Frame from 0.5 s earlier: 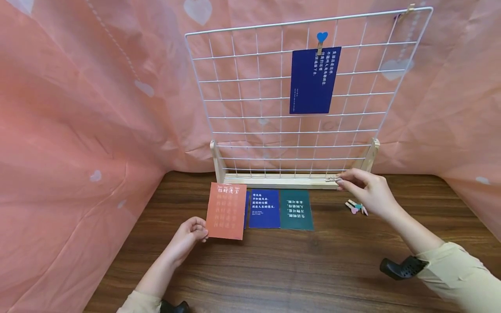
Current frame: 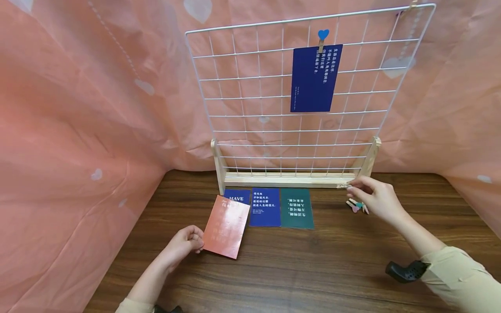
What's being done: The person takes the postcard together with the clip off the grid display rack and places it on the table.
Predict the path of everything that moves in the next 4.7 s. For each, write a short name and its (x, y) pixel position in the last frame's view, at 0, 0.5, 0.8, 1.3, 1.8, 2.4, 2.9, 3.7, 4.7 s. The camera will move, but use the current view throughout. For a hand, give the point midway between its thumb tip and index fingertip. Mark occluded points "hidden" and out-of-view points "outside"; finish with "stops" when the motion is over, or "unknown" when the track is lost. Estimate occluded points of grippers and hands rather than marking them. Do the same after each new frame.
orange postcard: (226, 227) (224, 236) (225, 242) (227, 244) (227, 246) stops
wooden clip with white heart: (344, 186) (359, 190) (362, 192) (370, 199) (372, 204) (370, 209) stops
left hand: (208, 240) (206, 248) (208, 252) (211, 259) (212, 261) (218, 247) (231, 210) (267, 164) (287, 110)
right hand: (354, 187) (366, 191) (370, 193) (379, 198) (381, 205) (378, 213) (376, 213) (357, 152) (335, 72)

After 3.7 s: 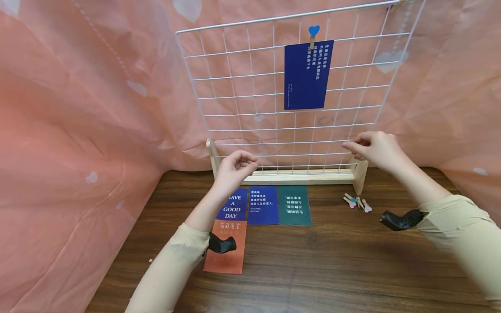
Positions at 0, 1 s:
left hand: (261, 162) (280, 108)
right hand: (351, 148) (326, 69)

